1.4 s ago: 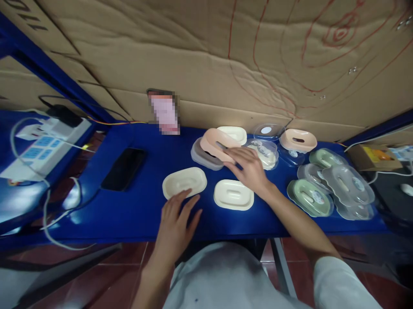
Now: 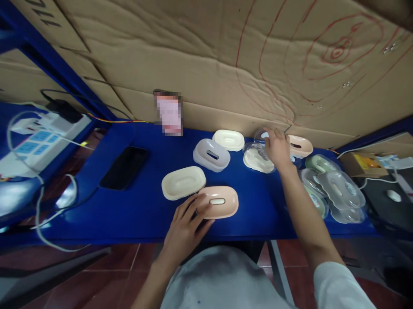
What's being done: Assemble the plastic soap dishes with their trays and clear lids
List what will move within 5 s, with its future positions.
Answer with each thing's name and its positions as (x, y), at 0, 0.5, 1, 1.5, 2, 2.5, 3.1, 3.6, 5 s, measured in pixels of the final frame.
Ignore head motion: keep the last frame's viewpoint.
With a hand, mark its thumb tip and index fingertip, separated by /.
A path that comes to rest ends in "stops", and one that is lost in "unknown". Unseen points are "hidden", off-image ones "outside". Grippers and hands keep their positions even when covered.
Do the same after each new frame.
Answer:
peach soap dish: (217, 203) (217, 206) (222, 207) (225, 208) (219, 212) (144, 225) (168, 164) stops
gray soap dish: (212, 154) (212, 154) (212, 154) (212, 154) (212, 154) (212, 154) (212, 154) (253, 181) (207, 200)
cream drain tray: (184, 183) (184, 183) (184, 183) (184, 183) (184, 183) (185, 177) (217, 205) (226, 207) hidden
clear lid with sticker: (266, 136) (238, 178) (222, 203) (225, 206) (218, 210) (142, 223) (166, 160) stops
clear lid with sticker: (262, 155) (262, 155) (262, 155) (262, 155) (262, 155) (262, 155) (262, 155) (262, 155) (206, 197)
left hand: (208, 217)/(213, 205) (210, 219)/(209, 199) (214, 223)/(217, 201) (215, 223)/(218, 203) (212, 225)/(214, 204) (150, 239)/(131, 222) (212, 222)/(214, 210) (215, 222)/(219, 203) (204, 215)/(198, 192)
right hand: (266, 140)/(263, 130) (245, 184)/(235, 181) (228, 224)/(213, 222) (231, 224)/(222, 214) (232, 221)/(221, 212) (206, 201)/(199, 189) (215, 169)/(212, 155) (261, 205)/(257, 194) (210, 220)/(204, 203)

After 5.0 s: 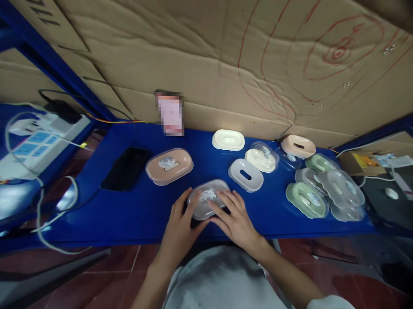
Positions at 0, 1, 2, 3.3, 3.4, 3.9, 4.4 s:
gray soap dish: (210, 200) (201, 202) (163, 199) stops
gray soap dish: (246, 174) (246, 174) (223, 197) (218, 198) (220, 196) (241, 196) (240, 201)
cream drain tray: (260, 160) (260, 160) (260, 160) (256, 169) (252, 180) (242, 195) (241, 200)
clear lid with sticker: (208, 197) (200, 201) (161, 197) stops
clear lid with sticker: (264, 154) (264, 154) (243, 178) (227, 170) stops
left hand: (207, 215)/(200, 192) (199, 218)/(191, 198) (216, 211)/(219, 191) (212, 216)/(215, 202) (213, 214)/(216, 199) (236, 212)/(241, 198) (232, 216)/(233, 199)
right hand: (212, 220)/(206, 203) (216, 213)/(198, 208) (250, 196)/(244, 184) (254, 181)/(248, 176) (250, 193)/(242, 189) (254, 211)/(249, 195) (254, 214)/(244, 206)

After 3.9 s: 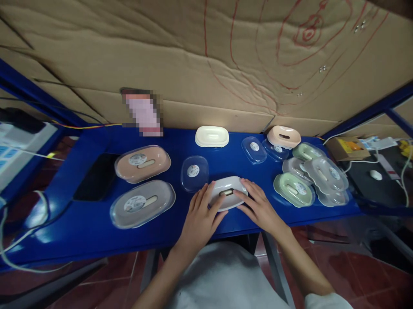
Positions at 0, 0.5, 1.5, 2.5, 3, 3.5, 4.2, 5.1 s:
gray soap dish: (226, 193) (226, 198) (234, 191) (187, 167) stops
cream drain tray: (212, 136) (212, 136) (212, 136) (219, 148) (223, 201) (201, 201) (191, 203) (193, 192)
cream drain tray: hidden hidden hidden (213, 139) (213, 139) (232, 175) (242, 202) (242, 202)
clear lid with sticker: (194, 173) (194, 173) (235, 189) (188, 163) stops
clear lid with sticker: (254, 149) (254, 149) (254, 149) (254, 149) (254, 149) (254, 149) (251, 152) (251, 161)
left hand: (223, 210)/(226, 195) (218, 215)/(218, 197) (231, 208)/(238, 187) (203, 189)/(207, 173) (226, 217)/(229, 200) (197, 219)/(204, 209) (190, 222)/(197, 213) (196, 208)/(200, 198)
right hand: (241, 207)/(234, 192) (242, 210)/(231, 203) (243, 206)/(243, 189) (219, 160)/(216, 155) (230, 163)/(221, 151) (237, 189)/(230, 181) (249, 162)/(251, 152) (259, 177)/(252, 165)

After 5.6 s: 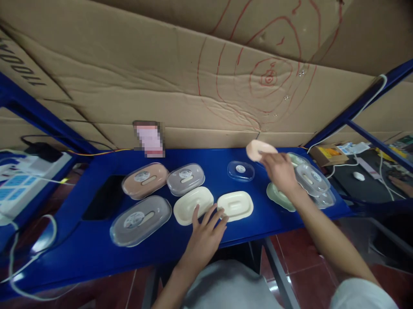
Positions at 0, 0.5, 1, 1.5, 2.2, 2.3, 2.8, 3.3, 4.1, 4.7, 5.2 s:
peach soap dish: (261, 151) (229, 213) (230, 188) (234, 179) stops
cream drain tray: (194, 205) (194, 205) (203, 212) (223, 212) (217, 220) (217, 219) (215, 210) (214, 209) (210, 211) (212, 212) (207, 211)
cream drain tray: (235, 205) (233, 196) (231, 188) (234, 179) stops
clear lid with sticker: (241, 171) (241, 171) (241, 171) (242, 166) (229, 207) (221, 209) (217, 204) (224, 193) (231, 186) stops
left hand: (225, 226)/(229, 219) (223, 230)/(226, 218) (202, 229)/(206, 222) (220, 227)/(225, 222) (209, 233)/(207, 212) (208, 233)/(207, 212) (210, 225)/(211, 204) (207, 224)/(207, 204) (201, 228)/(206, 222) (204, 227)/(205, 211) (199, 227)/(201, 225)
right hand: (263, 164)/(260, 160) (232, 230)/(219, 224) (238, 187)/(230, 176) (249, 176)/(247, 166) (239, 222)/(234, 206) (232, 224)/(226, 208) (229, 222)/(222, 207) (235, 208)/(230, 194) (241, 199)/(241, 182) (238, 200)/(236, 185) (232, 194)/(229, 181)

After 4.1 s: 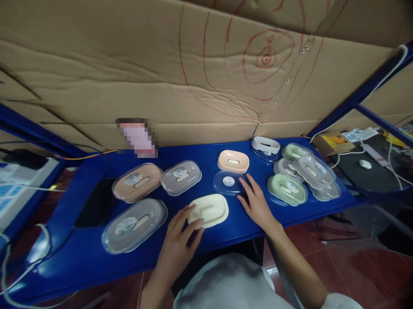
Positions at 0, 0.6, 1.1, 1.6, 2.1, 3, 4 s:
peach soap dish: (233, 161) (233, 161) (233, 161) (232, 158) (218, 222) (221, 225) (235, 164)
cream drain tray: (208, 210) (210, 211) (205, 210) (199, 199) stops
cream drain tray: (234, 162) (234, 162) (234, 162) (232, 158) (218, 222) hidden hidden
clear lid with sticker: (229, 183) (228, 182) (227, 183) (236, 193) (235, 192) (221, 224) (236, 162)
left hand: (199, 228)/(203, 221) (202, 226)/(202, 211) (197, 227)/(199, 225) (227, 224)/(234, 215) (210, 243)/(217, 230) (212, 242)/(210, 217) (211, 217)/(208, 196)
right hand: (240, 195)/(239, 178) (237, 196)/(234, 181) (231, 191)/(227, 177) (239, 165)/(235, 161) (239, 222)/(235, 198) (230, 243)/(219, 223) (241, 173)/(236, 161)

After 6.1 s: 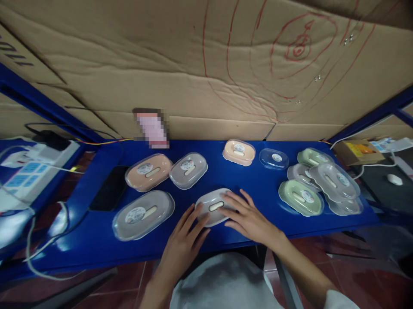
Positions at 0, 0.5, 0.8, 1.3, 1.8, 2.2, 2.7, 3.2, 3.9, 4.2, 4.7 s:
peach soap dish: (239, 153) (239, 153) (239, 153) (239, 153) (239, 153) (239, 153) (239, 153) (239, 153) (234, 150) (247, 151) (246, 150)
gray soap dish: (143, 215) (143, 215) (143, 215) (143, 215) (143, 215) (143, 215) (143, 215) (143, 215) (177, 209) (205, 176) (215, 165)
gray soap dish: (216, 207) (213, 210) (214, 209) (216, 212) (214, 214) (213, 213) (213, 212) (213, 213) (223, 206) (223, 206) (239, 190)
clear lid with sticker: (139, 215) (139, 215) (139, 215) (139, 215) (139, 215) (139, 215) (139, 215) (139, 215) (175, 206) (205, 174) (215, 162)
clear lid with sticker: (239, 149) (239, 149) (239, 149) (239, 149) (239, 149) (239, 149) (239, 149) (239, 149) (234, 148) (247, 148) (247, 146)
clear lid with sticker: (274, 159) (260, 173) (248, 186) (218, 206) (213, 214) (213, 212) (213, 211) (214, 211) (224, 203) (224, 203) (239, 188)
left hand: (204, 230)/(211, 216) (204, 228)/(206, 216) (203, 227)/(203, 212) (204, 225)/(195, 197) (204, 225)/(204, 200) (204, 226)/(201, 201) (202, 227)/(200, 203) (203, 227)/(203, 203) (180, 221)/(181, 208) (210, 191)/(213, 177) (214, 165)/(215, 157)
right hand: (229, 219)/(219, 208) (247, 182)/(251, 167) (244, 198)/(246, 182) (232, 223)/(224, 205) (227, 226)/(213, 222) (219, 229)/(205, 220) (220, 230)/(204, 224) (220, 230)/(206, 221) (240, 156)/(232, 146) (243, 164)/(235, 155) (248, 194)/(238, 177)

